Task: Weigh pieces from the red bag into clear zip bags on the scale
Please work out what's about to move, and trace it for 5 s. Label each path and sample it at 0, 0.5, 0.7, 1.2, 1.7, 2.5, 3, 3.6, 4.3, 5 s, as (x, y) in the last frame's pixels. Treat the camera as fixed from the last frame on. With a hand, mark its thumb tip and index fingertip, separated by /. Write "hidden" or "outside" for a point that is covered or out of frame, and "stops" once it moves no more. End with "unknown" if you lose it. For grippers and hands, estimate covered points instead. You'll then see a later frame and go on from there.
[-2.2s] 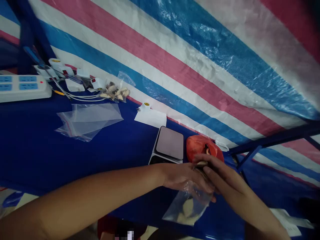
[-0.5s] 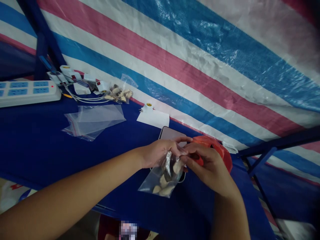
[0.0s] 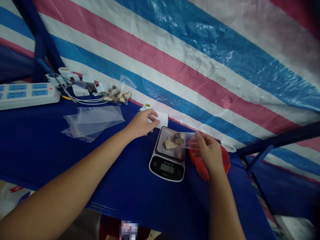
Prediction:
handful of dried tan slices: (174, 141) (175, 141) (175, 141) (175, 141) (173, 143) (185, 140) (209, 136) (188, 136) (198, 136) (179, 139)
small dark dried piece: hidden hidden hidden hidden hidden hidden (204, 139) (180, 137) (170, 137) (169, 132)
left hand: (160, 122)/(158, 117) (157, 119)/(150, 124) (156, 116)/(143, 121) (159, 121)/(155, 124) (174, 147)/(180, 138) (170, 146)/(174, 144) (172, 139)/(173, 136) (176, 136)/(177, 137) (169, 136)/(166, 137) (168, 132)/(165, 133)
right hand: (197, 132)/(196, 137) (211, 139)/(208, 145) (213, 135)/(223, 148) (216, 132)/(209, 141) (190, 138)/(183, 141) (195, 138)/(192, 138) (208, 137)/(214, 134) (186, 141)/(191, 130) (198, 136)/(203, 136) (189, 140)/(188, 141)

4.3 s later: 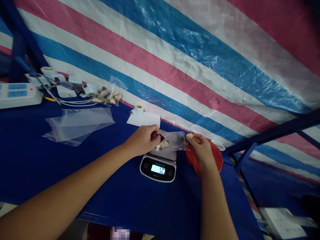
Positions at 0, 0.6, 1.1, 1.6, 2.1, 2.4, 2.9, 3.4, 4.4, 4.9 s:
clear zip bag: (170, 141) (168, 140) (166, 141) (166, 141) (166, 141) (165, 140) (169, 141) (173, 143) (185, 140) (204, 151)
handful of dried tan slices: (189, 137) (170, 140) (171, 141) (171, 141) (171, 141) (170, 140) (178, 141) (190, 144) (209, 143) (214, 144)
small dark dried piece: (161, 138) (159, 134) (147, 119) (148, 118) (148, 123) hidden hidden hidden hidden hidden
left hand: (159, 137)/(157, 139) (159, 133)/(156, 135) (145, 117)/(141, 121) (147, 117)/(141, 121) (148, 120)/(141, 124) (152, 131)/(143, 130) (159, 139)/(149, 138) (156, 131)/(152, 133) (183, 131)/(176, 133) (210, 141)/(200, 142)
right hand: (188, 136)/(193, 136) (180, 141)/(179, 142) (197, 135)/(198, 142) (196, 135)/(197, 141) (191, 135)/(189, 141) (175, 140)/(178, 142) (181, 136)/(178, 139) (191, 131)/(192, 141) (215, 133)/(216, 141) (225, 136)/(223, 142)

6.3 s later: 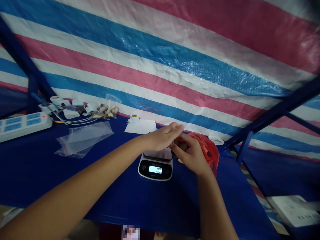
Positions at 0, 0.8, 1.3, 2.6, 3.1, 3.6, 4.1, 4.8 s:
clear zip bag: (169, 144) (165, 142) (164, 140) (171, 143) (160, 141) (160, 141) (160, 141) (161, 144)
handful of dried tan slices: hidden (186, 154) (186, 144) hidden (167, 140) (167, 140) (167, 140) (166, 144)
left hand: (184, 125)/(181, 134) (154, 142)/(157, 140) (151, 142)/(155, 140) (175, 155)/(180, 136) (137, 123)/(134, 129) (138, 125)/(134, 131) (142, 126)/(139, 130) (156, 143)/(160, 140)
right hand: (170, 146)/(169, 142) (176, 144)/(178, 150) (187, 138)/(183, 138) (176, 141)/(176, 140) (189, 135)/(191, 142) (190, 141)/(198, 143) (179, 139)/(181, 141) (166, 142)/(173, 139)

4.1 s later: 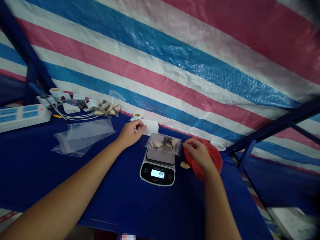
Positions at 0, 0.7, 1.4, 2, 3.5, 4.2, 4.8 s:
clear zip bag: (163, 143) (164, 147) (173, 150) (171, 148) (169, 145) stops
handful of dried tan slices: (170, 143) (169, 147) (199, 143) (195, 153) (182, 148) (171, 144) (169, 143)
dark round dried slice: hidden hidden (170, 148) (181, 160) stops
left hand: (146, 127)/(143, 131) (160, 146)/(164, 142) (168, 142)/(169, 147) (169, 137)/(170, 142) (160, 148)/(163, 147) (158, 145)/(163, 138) (159, 143)/(159, 144)
right hand: (183, 143)/(185, 146) (170, 145)/(177, 142) (197, 143)/(198, 139) (193, 161)/(190, 157) (183, 148)/(183, 146) (178, 145)/(177, 148) (176, 144)/(176, 149)

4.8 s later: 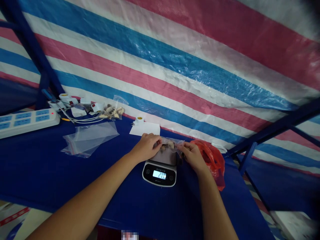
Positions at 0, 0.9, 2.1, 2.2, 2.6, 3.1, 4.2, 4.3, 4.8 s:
clear zip bag: (169, 145) (168, 145) (187, 139) (187, 138) (183, 139) (182, 139) (185, 140) (187, 140) (188, 147)
handful of dried tan slices: (170, 145) (171, 144) (200, 146) (204, 146) (194, 146) hidden (198, 148) (200, 147) (198, 142)
left hand: (160, 144)/(161, 146) (163, 145)/(160, 134) (184, 138)/(180, 135) (186, 138)/(182, 136) (184, 141)/(183, 139) (182, 141)/(179, 139) (186, 142)/(184, 140) (190, 142)/(184, 140) (198, 147)/(194, 143)
right hand: (177, 146)/(178, 150) (178, 147)/(175, 147) (193, 145)/(193, 149) (189, 147)/(192, 147) (184, 143)/(186, 140) (186, 145)/(183, 146) (188, 146)/(188, 145) (191, 145)/(191, 147) (198, 143)/(199, 148)

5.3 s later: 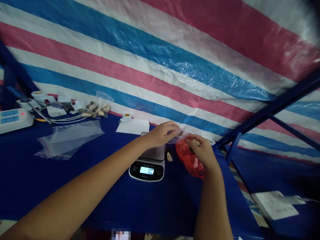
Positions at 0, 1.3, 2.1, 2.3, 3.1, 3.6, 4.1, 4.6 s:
clear zip bag: (178, 136) (124, 142) (129, 149) (138, 151) (136, 138) (141, 145) (136, 150) (147, 158)
handful of dried tan slices: (196, 142) (181, 145) (176, 142) (152, 145) hidden hidden hidden (167, 143)
left hand: (181, 131)/(181, 135) (115, 136)/(129, 122) (122, 155)/(140, 139) (139, 161)/(146, 135) (147, 139)/(144, 122) (150, 151)/(149, 129) (146, 153)/(146, 130) (156, 163)/(160, 138)
right hand: (186, 141)/(185, 139) (176, 146)/(175, 145) (167, 145)/(168, 141) (146, 151)/(151, 146) unknown

